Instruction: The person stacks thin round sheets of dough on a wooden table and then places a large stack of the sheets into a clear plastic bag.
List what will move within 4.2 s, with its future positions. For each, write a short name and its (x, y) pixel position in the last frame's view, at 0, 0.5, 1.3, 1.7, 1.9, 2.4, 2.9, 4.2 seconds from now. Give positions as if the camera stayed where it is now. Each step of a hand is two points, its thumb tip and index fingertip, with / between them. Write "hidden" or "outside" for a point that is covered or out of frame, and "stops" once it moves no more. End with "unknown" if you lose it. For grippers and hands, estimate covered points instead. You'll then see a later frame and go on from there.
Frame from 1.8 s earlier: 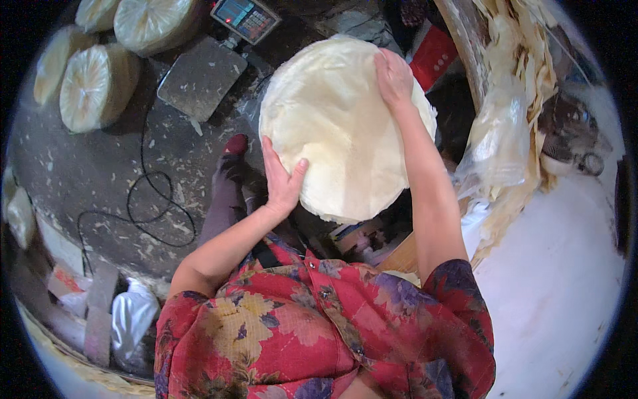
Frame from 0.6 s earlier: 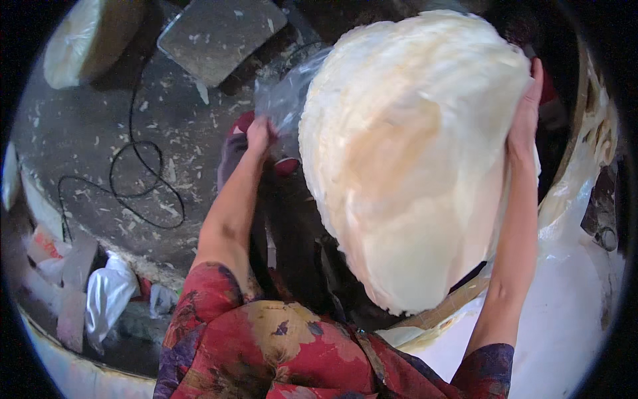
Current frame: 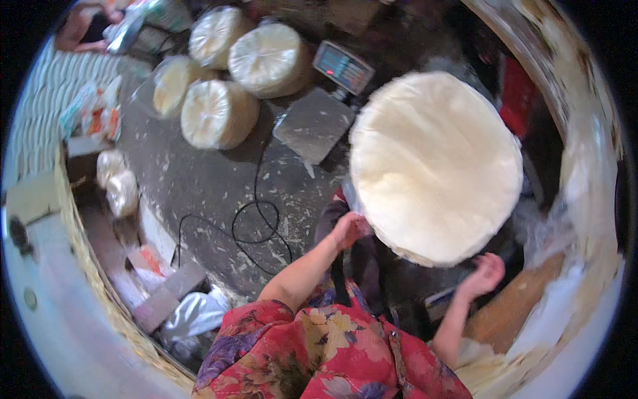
clear plastic bag: (352, 198) hidden hidden hidden hidden hidden (418, 109) (453, 92)
left hand: (362, 214)/(365, 217) (352, 206)/(363, 207) (355, 200)/(365, 199) (341, 193)/(341, 185) (340, 173)/(343, 171) (335, 154)/(339, 154) (351, 130)/(352, 132) (382, 90)/(382, 87)
right hand: (490, 258)/(494, 255) (398, 221)/(392, 213) (456, 235)/(447, 224) (463, 220)/(458, 215) (465, 220)/(462, 218) (486, 188)/(490, 187) (483, 161)/(489, 159) (492, 122)/(495, 133)

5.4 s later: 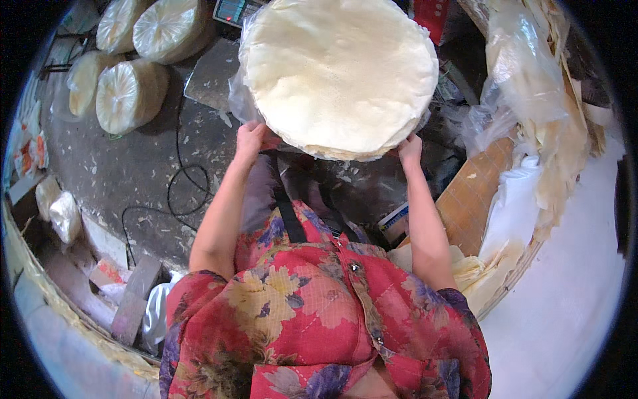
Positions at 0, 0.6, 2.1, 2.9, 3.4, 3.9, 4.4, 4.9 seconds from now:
clear plastic bag: (334, 150) (343, 94) (349, 80) (335, 59) (335, 59) hidden hidden hidden
left hand: (266, 124)/(267, 126) (227, 93)/(235, 96) outside (205, 253)/(213, 244) (214, 339)/(213, 333) unknown
right hand: (398, 133)/(398, 134) (469, 106)/(468, 105) (465, 69)/(461, 73) unknown

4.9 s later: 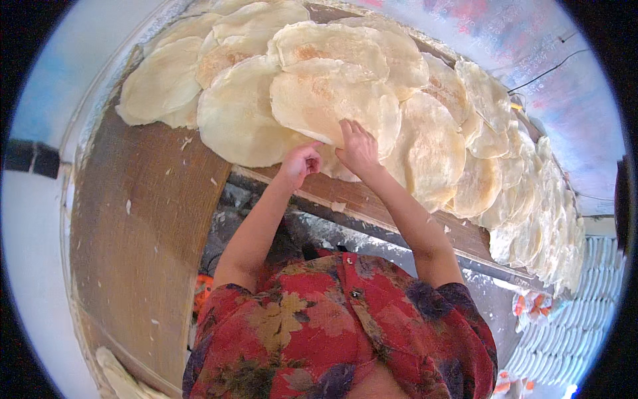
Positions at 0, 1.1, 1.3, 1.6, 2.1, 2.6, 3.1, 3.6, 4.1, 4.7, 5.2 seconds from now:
lightly browned round dough sheets: (334, 103) (330, 55) (321, 28) (266, 65) (261, 115) (96, 171) (107, 201) stops
pale round dough sheet: (242, 115) (242, 115) (242, 115) (242, 115) (251, 115) (105, 162) hidden hidden hidden hidden hidden
thin round dough sheets: (397, 58) (397, 58) (397, 58) (397, 58) (397, 58) (377, 63) (387, 47) (412, 139) (452, 115) (387, 48) (353, 30)
wrinkled cream dough sheet: (431, 150) (431, 150) (431, 150) (431, 150) (431, 150) (431, 150) (431, 150) (431, 150) (452, 126) hidden hidden
left hand: (314, 152)/(322, 144) (275, 91)/(273, 85) (211, 123)/(207, 117) (196, 136)/(197, 137) (210, 118)/(207, 115) (77, 224)/(77, 229) (274, 138)/(276, 135) (352, 153)/(358, 156) (353, 128)/(356, 128) (320, 111)/(322, 109) (251, 117)/(254, 112)
right hand: (341, 146)/(344, 127) (320, 84)/(323, 75) (340, 35)/(344, 32) (262, 105)/(259, 101) (313, 144)/(311, 135) (363, 98)/(363, 85) (422, 48)/(422, 46) (387, 177)/(391, 164) (486, 111)/(487, 106) (399, 89)/(386, 72) (394, 31)/(395, 26)

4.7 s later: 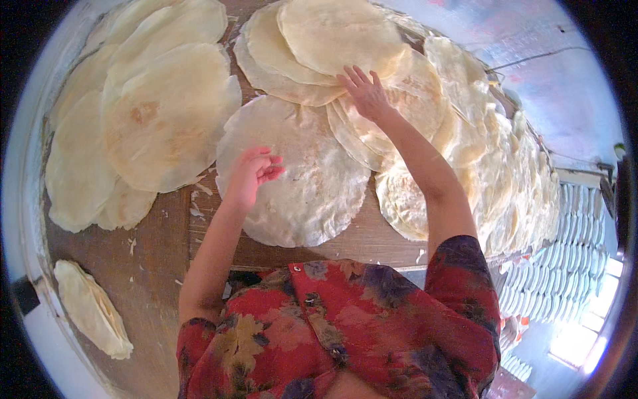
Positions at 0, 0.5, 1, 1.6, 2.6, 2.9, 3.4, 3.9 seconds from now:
thin round dough sheets: (339, 35) (285, 20) (158, 97) (133, 82) (124, 352) (106, 350) (91, 348) (91, 348)
brown-spotted round dough sheet: (169, 118) (169, 118) (169, 118) (169, 118) (169, 118) (169, 118) (169, 118) (161, 81)
left hand: (265, 162)/(267, 151) (185, 199)/(186, 186) (155, 191)/(156, 180) (140, 176)/(153, 160) outside (98, 341)/(92, 338) (127, 178)/(133, 170) (117, 140)/(125, 131)
right hand: (359, 92)/(341, 72) (350, 14)/(350, 6) (167, 144)/(166, 135) (130, 89)/(135, 81) (119, 137)/(122, 130) (129, 89)/(143, 68) (142, 69)/(138, 65) (133, 135)/(140, 120)

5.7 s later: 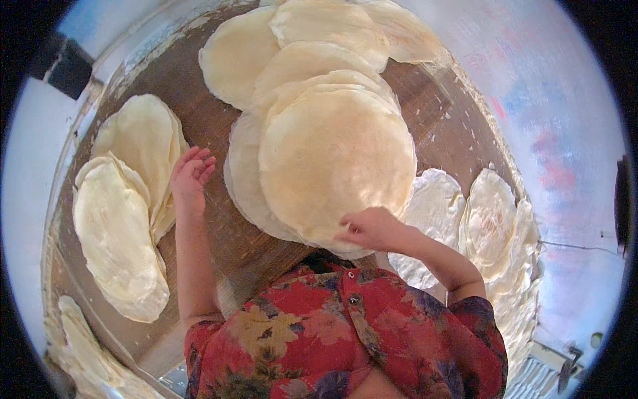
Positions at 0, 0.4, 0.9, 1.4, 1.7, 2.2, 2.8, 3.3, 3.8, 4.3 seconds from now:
bunch of speckled dough sheets: (329, 28) (329, 28) (329, 28) (320, 19) (321, 35) (287, 21) (259, 44) (263, 37) (77, 161) (118, 195)
left hand: (199, 160)/(200, 149) (273, 59)/(261, 55) (310, 54)/(300, 51) outside (274, 18)/(270, 31) outside (211, 55)/(215, 55) (221, 38)/(220, 36) (36, 229)/(30, 225) (339, 38)/(338, 40)
right hand: (345, 230)/(346, 217) (399, 160)/(414, 151) (401, 159)/(416, 151) (405, 162)/(417, 154) (407, 164)/(419, 156) (406, 163)/(417, 155) stops

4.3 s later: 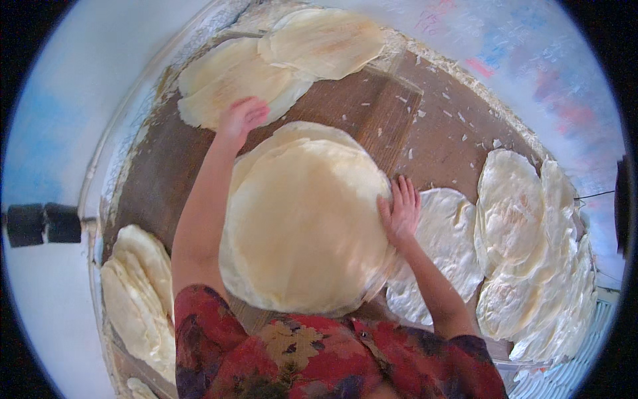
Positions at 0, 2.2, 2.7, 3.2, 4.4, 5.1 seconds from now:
pile of smooth round dough sheets: (309, 224) (309, 224) (312, 220) (316, 225) (426, 267) (426, 267)
brown-centered dough sheets: (324, 43) (138, 142) (141, 329) stops
left hand: (254, 99)/(259, 99) (79, 193)/(87, 184) (192, 330)/(198, 321) (260, 270)/(262, 255) (344, 282)/(335, 267) (346, 334)/(341, 319)
right hand: (382, 199)/(397, 181) (395, 199)/(401, 188) (378, 183)/(388, 182) (426, 279)/(437, 264) (523, 266)/(524, 262) (526, 221)/(528, 219)

